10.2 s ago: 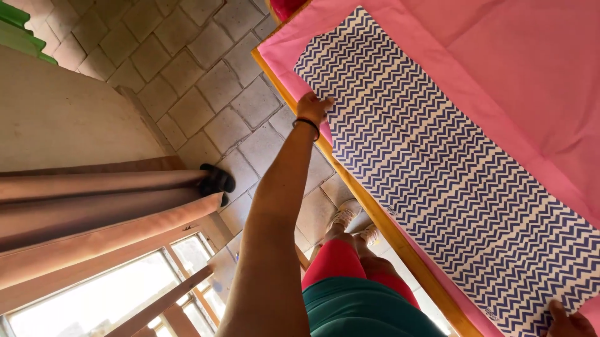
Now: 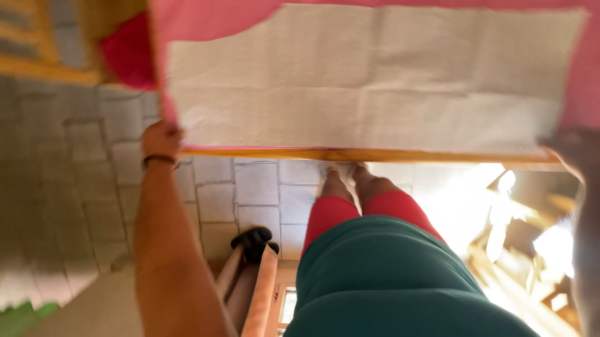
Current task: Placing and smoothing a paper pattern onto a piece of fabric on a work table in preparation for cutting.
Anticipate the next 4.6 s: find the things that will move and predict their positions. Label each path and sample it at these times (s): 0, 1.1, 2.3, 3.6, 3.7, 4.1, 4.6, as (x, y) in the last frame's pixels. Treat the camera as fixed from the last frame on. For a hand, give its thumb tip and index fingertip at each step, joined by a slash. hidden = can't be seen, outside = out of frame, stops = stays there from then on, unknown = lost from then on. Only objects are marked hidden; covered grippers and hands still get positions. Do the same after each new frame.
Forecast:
zigzag-printed paper pattern: (370, 82) (360, 92) (390, 34) outside stops
pink fabric: (225, 17) (225, 17) (225, 17) (225, 17) (225, 17) (364, 75) (358, 78)
left hand: (181, 126)/(175, 129) (177, 141)/(172, 146) (158, 91)/(154, 94) outside (191, 17)/(185, 4) (220, 149)/(216, 133) (221, 153)/(218, 146)
right hand: (535, 135)/(548, 143) (525, 141)/(535, 148) (577, 78)/(588, 75) (581, 8)/(576, 26) (553, 62)/(554, 61) (513, 137)/(514, 120) (504, 151)/(504, 139)

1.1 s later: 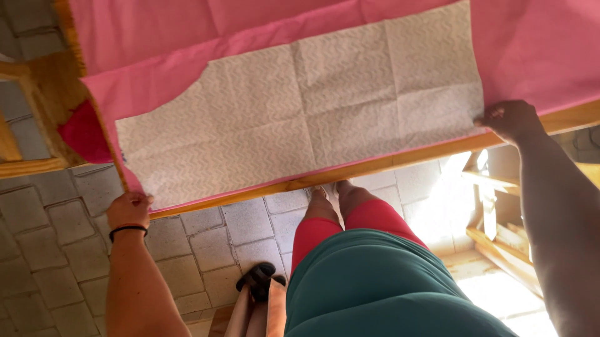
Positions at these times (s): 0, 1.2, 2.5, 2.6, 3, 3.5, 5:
zigzag-printed paper pattern: (307, 112) (312, 59) outside stops
pink fabric: (272, 21) (272, 21) (272, 21) (272, 21) (319, 85) (317, 94) (331, 86)
left hand: (152, 195)/(148, 200) (121, 154)/(117, 157) (93, 42)/(79, 28) (137, 82)/(129, 72) (193, 193)/(186, 179) (196, 196)/(192, 191) (190, 197)/(185, 198)
right hand: (472, 121)/(483, 124) (497, 56)/(505, 52) outside/(489, 11) (475, 46)/(477, 45) (461, 120)/(458, 104) (457, 134)/(455, 123) (501, 121)/(503, 122)

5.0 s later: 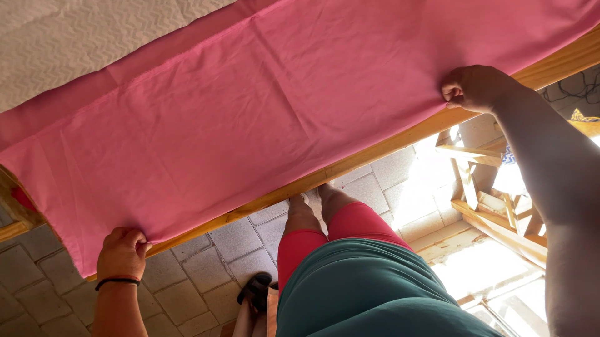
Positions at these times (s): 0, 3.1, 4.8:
pink fabric: (272, 98) (216, 113) (304, 82)
left hand: (149, 243)/(143, 246) (126, 248)/(121, 234) unknown
right hand: (450, 104)/(452, 105) (470, 102)/(460, 94) (523, 61)/(548, 55)

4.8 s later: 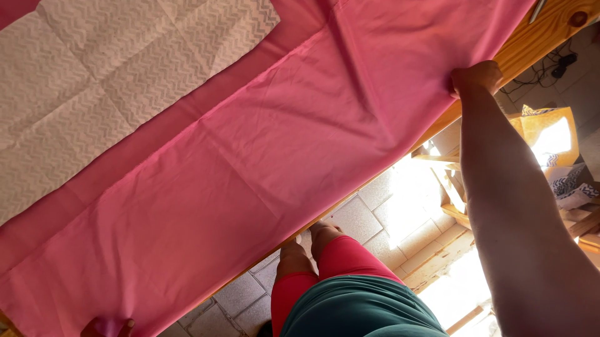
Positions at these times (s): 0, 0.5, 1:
pink fabric: (253, 154) (247, 151) (245, 144)
right hand: (459, 86)/(480, 76) (453, 81)/(457, 85) (466, 72)/(472, 71)

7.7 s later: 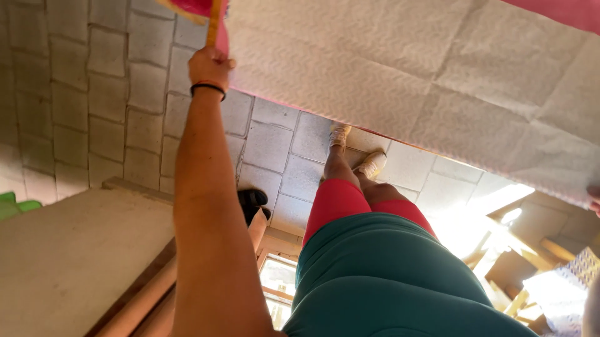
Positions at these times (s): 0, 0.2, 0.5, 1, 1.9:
left hand: (234, 60)/(227, 59) (234, 54)/(225, 52) (227, 63)/(215, 60) (222, 62)/(216, 69) (224, 66)/(217, 73)

